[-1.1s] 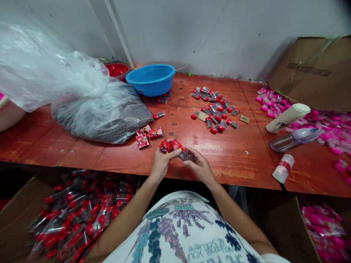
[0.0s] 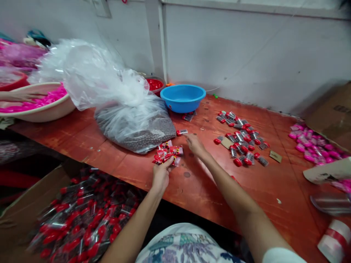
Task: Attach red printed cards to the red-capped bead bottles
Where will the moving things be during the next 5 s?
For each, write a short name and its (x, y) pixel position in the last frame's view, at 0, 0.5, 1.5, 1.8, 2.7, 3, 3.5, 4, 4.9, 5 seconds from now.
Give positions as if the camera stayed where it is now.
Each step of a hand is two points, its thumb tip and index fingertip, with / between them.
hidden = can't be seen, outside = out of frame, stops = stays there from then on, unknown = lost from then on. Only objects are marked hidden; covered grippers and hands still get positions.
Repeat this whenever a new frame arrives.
red-capped bead bottle: (182, 132) (193, 154) (205, 178) (206, 181) (208, 186) (207, 183) (210, 180) (215, 187) (214, 181) (212, 182)
stack of red printed cards: (166, 158) (168, 155) (184, 166) (188, 167) (193, 173) (192, 173) (195, 168) (196, 172) stops
left hand: (174, 157)/(170, 154) (174, 153)/(173, 152) (194, 166)/(190, 162) (203, 174)/(197, 165) (204, 181)/(199, 169) (205, 180)/(200, 171) (206, 178)/(201, 168) (210, 182)/(203, 167) (213, 184)/(210, 177) (214, 183)/(211, 176)
right hand: (187, 141)/(181, 136) (192, 155)/(189, 150) (208, 181)/(204, 171) (209, 184)/(203, 173) (211, 192)/(203, 180) (210, 192)/(205, 178) (213, 189)/(209, 174) (213, 192)/(211, 182) (214, 187)/(218, 173) (212, 189)/(214, 174)

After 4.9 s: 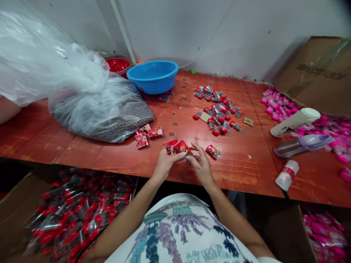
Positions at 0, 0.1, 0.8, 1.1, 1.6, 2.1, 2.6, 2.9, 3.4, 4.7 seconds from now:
red-capped bead bottle: (188, 152) (186, 153) (205, 153) stops
red-capped bead bottle: (218, 131) (218, 131) (218, 131) (212, 134) (190, 154) (187, 156) (186, 157) (185, 157) (186, 156) (191, 157)
stack of red printed cards: (173, 148) (172, 147) (176, 149) (174, 151) (175, 150) (172, 150) (171, 149) (173, 148) (174, 148) (184, 152)
left hand: (186, 154)/(184, 149) (186, 153)/(185, 149) (180, 148)/(178, 147) (176, 149)/(174, 148) (176, 147)/(174, 147) (173, 148)/(171, 147) (174, 148)/(171, 147) (175, 148)/(172, 145) (183, 155)/(176, 139) (192, 160)/(187, 147)
right hand: (188, 157)/(192, 144) (187, 159)/(189, 146) (222, 133)/(216, 128) (210, 137)/(207, 131) (188, 155)/(189, 145) (186, 156)/(187, 145) (185, 157)/(186, 145) (183, 159)/(184, 146) (184, 159)/(184, 152) (189, 166)/(190, 151)

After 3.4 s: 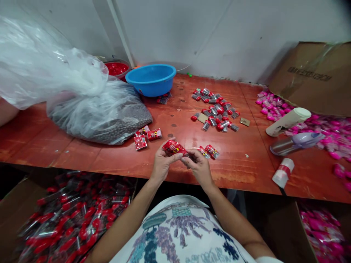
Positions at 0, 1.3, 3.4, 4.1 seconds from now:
red-capped bead bottle: (185, 155) (193, 156) hidden hidden
stack of red printed cards: (173, 148) (183, 152) hidden hidden
handful of red-capped bead bottles: hidden hidden (94, 241) (96, 222)
left hand: (182, 155)/(175, 139) (191, 159)/(186, 147) (68, 252)/(51, 262) (95, 220)/(86, 217)
right hand: (184, 158)/(183, 152) (188, 166)/(189, 151) (108, 219)/(112, 195) (99, 220)/(100, 200)

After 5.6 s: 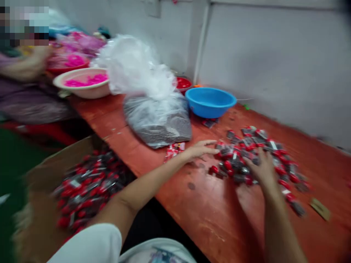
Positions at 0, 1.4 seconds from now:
left hand: (218, 152)/(220, 142) (105, 175)/(112, 179)

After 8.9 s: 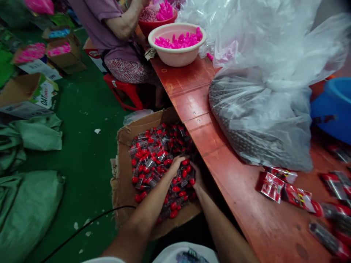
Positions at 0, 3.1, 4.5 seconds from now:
red-capped bead bottle: hidden (191, 172) outside
left hand: (188, 158)/(189, 156) (191, 174)/(194, 164) outside

